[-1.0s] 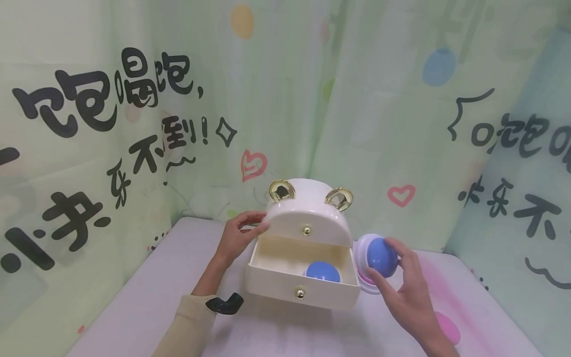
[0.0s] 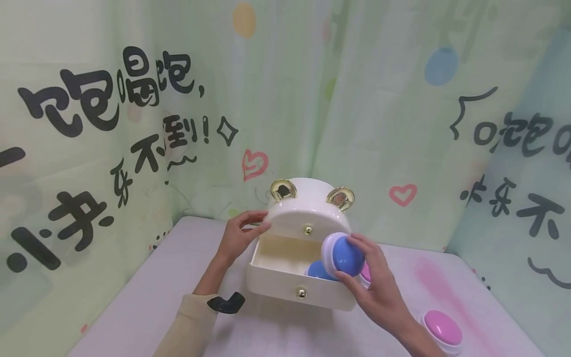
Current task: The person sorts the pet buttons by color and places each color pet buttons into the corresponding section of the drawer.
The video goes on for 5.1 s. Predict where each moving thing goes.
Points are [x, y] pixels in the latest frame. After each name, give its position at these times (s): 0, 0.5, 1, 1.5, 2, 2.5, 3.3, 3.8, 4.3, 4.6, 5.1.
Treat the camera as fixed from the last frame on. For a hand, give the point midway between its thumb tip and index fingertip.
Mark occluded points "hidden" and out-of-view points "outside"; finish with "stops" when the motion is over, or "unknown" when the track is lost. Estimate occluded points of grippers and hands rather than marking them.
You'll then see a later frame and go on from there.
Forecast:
blue pet button: [344, 256] [331, 257] [281, 264] [281, 264] [281, 264] [281, 264] [281, 264] [281, 264] [281, 264] [281, 264] hidden
cream rectangular drawer with gold knob: [302, 278] [302, 278] [302, 278] [302, 278] [302, 278] [302, 278] [304, 278] [304, 277] [304, 265] [303, 259] [304, 254]
right hand: [347, 255] [335, 256] [332, 259] [333, 263] [327, 277] [316, 291] [299, 300] [300, 294] [302, 275] [301, 269] [302, 259]

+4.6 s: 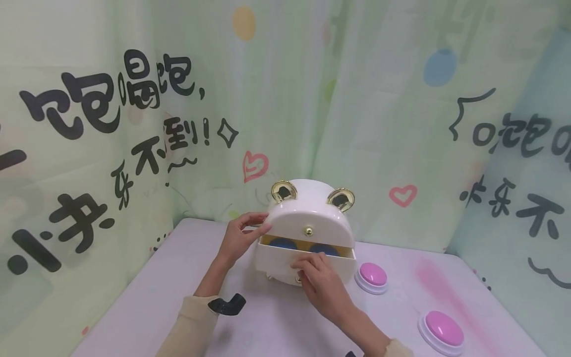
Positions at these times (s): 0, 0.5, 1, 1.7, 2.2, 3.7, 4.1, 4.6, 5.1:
right hand: [302, 270] [303, 260] [303, 257] [303, 261] [305, 274] [306, 277] [306, 277] [306, 287] [306, 300]

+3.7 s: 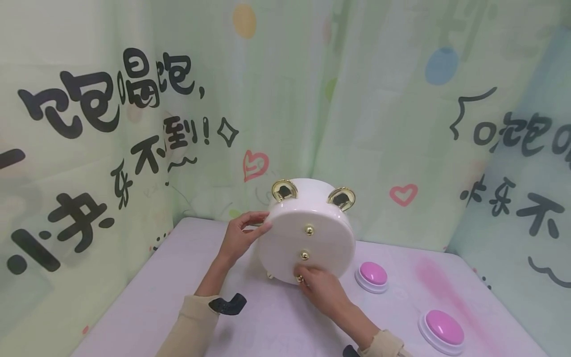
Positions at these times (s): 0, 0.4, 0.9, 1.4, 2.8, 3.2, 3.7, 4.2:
cream rounded drawer with gold knob: [301, 277] [300, 276] [301, 280] [301, 287] [300, 297] stops
right hand: [306, 276] [307, 276] [307, 286] [307, 299] [300, 314] [321, 288] [363, 267] [374, 270]

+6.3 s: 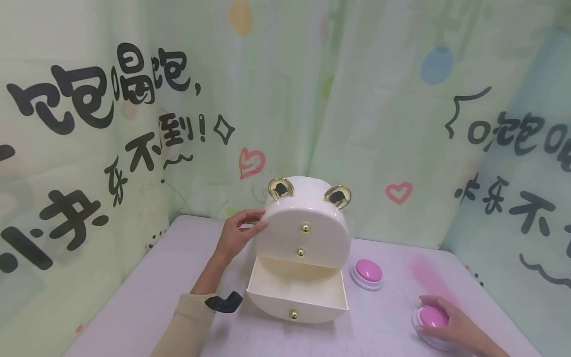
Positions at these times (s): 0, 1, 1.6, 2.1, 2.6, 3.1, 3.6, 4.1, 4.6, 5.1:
pink pet button: [433, 321] [433, 320] [428, 312] [418, 306] [405, 302] [398, 297] [383, 292] [366, 289] [347, 284] [337, 281]
right hand: [423, 309] [421, 308] [418, 298] [408, 292] [394, 290] [388, 284] [374, 282] [359, 281] [341, 278] [332, 277]

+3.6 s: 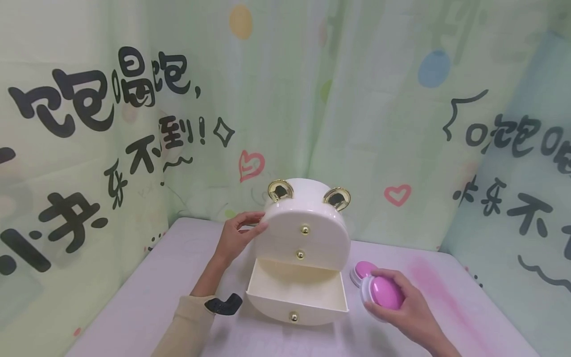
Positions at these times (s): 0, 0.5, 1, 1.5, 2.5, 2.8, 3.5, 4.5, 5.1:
pink pet button: [383, 294] [366, 290] [346, 285] [336, 283] [299, 291] stops
right hand: [374, 284] [358, 283] [341, 280] [332, 278] [321, 281] [327, 277] [346, 274] [366, 269] [372, 269]

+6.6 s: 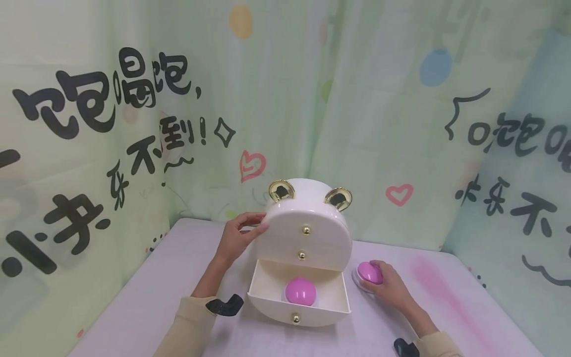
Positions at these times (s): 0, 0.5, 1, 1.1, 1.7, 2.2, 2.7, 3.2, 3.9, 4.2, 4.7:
pink pet button: [369, 275] [374, 272] [376, 269] [376, 268] [369, 261] [357, 264] [338, 274] [324, 285] [313, 282] [311, 279] [299, 270]
right hand: [371, 269] [376, 266] [380, 263] [380, 263] [375, 259] [362, 261] [343, 271] [329, 282] [330, 279] [331, 275] [328, 279]

